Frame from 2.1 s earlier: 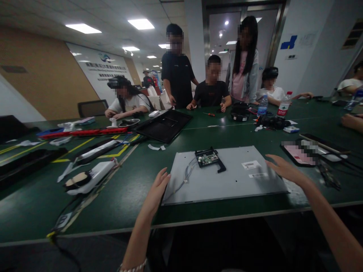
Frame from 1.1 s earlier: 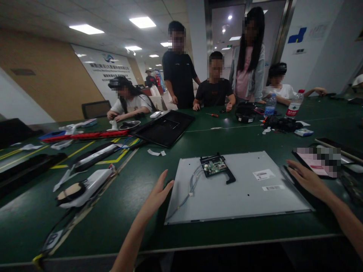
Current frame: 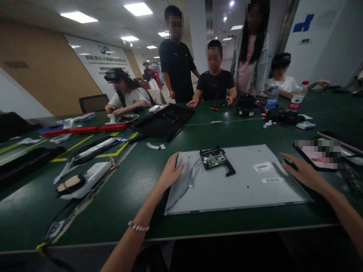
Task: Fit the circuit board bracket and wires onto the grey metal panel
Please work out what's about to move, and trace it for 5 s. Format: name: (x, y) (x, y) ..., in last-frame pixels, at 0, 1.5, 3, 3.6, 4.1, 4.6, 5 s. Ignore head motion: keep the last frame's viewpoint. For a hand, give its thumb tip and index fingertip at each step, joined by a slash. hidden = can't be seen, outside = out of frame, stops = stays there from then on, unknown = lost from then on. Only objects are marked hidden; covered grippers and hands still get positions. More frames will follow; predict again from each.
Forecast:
black circuit board bracket with wires: (214, 159) (229, 167) stops
left hand: (184, 164)/(181, 152) (223, 180)/(217, 153) (164, 147)/(166, 146) (206, 150)/(209, 148) unknown
right hand: (284, 165)/(281, 155) (258, 165)/(255, 151) (240, 163)/(236, 150) (237, 174)/(233, 149) (237, 176)/(233, 151) (237, 175)/(233, 151) (231, 161)/(225, 157)

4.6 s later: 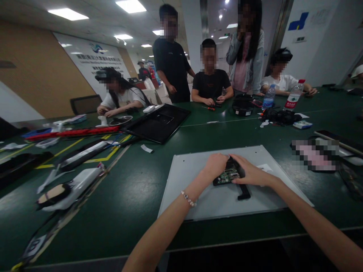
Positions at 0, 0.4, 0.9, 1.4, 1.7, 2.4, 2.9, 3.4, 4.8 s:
long white tape strip: (147, 149) (147, 149) (147, 149) (146, 148) (145, 147) (176, 155) (210, 163) (199, 175) (202, 181)
right hand: (233, 180)/(229, 154) (227, 165)/(222, 161) (227, 163)/(222, 162) (228, 160)/(223, 156) (230, 159)/(225, 154) (223, 166)/(216, 160) (215, 170)/(208, 162) (210, 178)/(204, 180) (210, 222)/(205, 193)

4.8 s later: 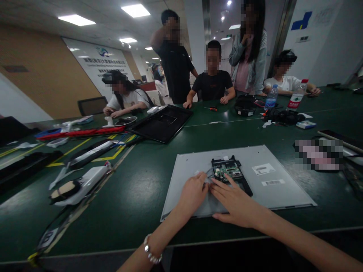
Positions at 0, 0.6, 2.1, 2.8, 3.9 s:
left hand: (206, 183)/(207, 179) (205, 183)/(205, 170) (171, 167)/(172, 162) (170, 168)/(171, 162) (169, 167)/(169, 161)
right hand: (212, 218)/(208, 190) (231, 196)/(222, 179) (285, 162)/(281, 156) (289, 159)/(288, 167) (283, 167)/(278, 157)

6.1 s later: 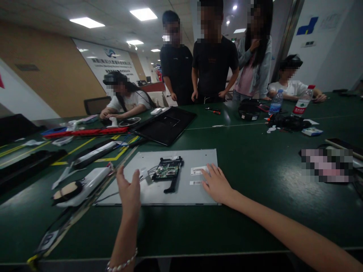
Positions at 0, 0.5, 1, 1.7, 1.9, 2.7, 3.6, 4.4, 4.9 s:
grey metal panel: (168, 177) (161, 176) (161, 176) (176, 180) (182, 181) (192, 182) (197, 181) (161, 181) (160, 180)
right hand: (201, 182)/(202, 170) (194, 180)/(195, 169) (193, 180)/(195, 169) (212, 185)/(210, 172) (218, 187)/(215, 173) (244, 162)/(242, 156) (252, 158)/(248, 153) (196, 191)/(195, 174) (192, 195)/(191, 180)

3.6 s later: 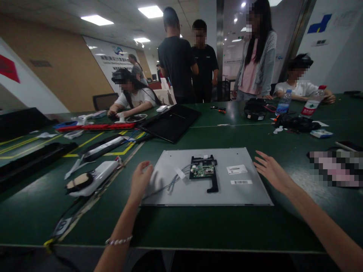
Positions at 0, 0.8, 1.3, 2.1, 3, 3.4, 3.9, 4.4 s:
grey metal panel: (205, 177) (170, 175) stops
short white tape strip: (205, 156) (205, 156) (205, 156) (205, 156) (165, 145) (159, 148) (165, 145) (165, 144)
long white tape strip: (180, 174) (160, 170) (148, 168) (157, 143) stops
left hand: (152, 165)/(150, 162) (159, 169)/(152, 163) (145, 174)/(149, 164) (170, 151)/(172, 148) (163, 147)/(166, 144) (155, 151)/(158, 147) (162, 147)/(163, 148) (166, 146)/(166, 148)
right hand: (263, 156)/(257, 151) (206, 186)/(204, 169) (202, 189)/(200, 175) stops

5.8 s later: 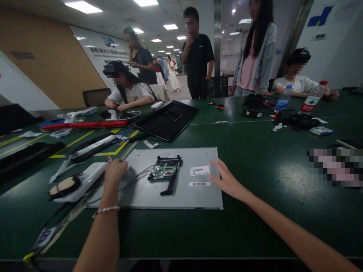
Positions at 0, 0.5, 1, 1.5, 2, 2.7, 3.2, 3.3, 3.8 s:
grey metal panel: (166, 178) (176, 177) (188, 177) (191, 177) (206, 180) (222, 180) (226, 179) stops
right hand: (210, 176)/(211, 162) (227, 157)/(224, 151) (248, 157)/(243, 153) (252, 157)/(246, 152) (261, 155)/(258, 149) (265, 160)/(267, 149) (265, 165)/(265, 152) stops

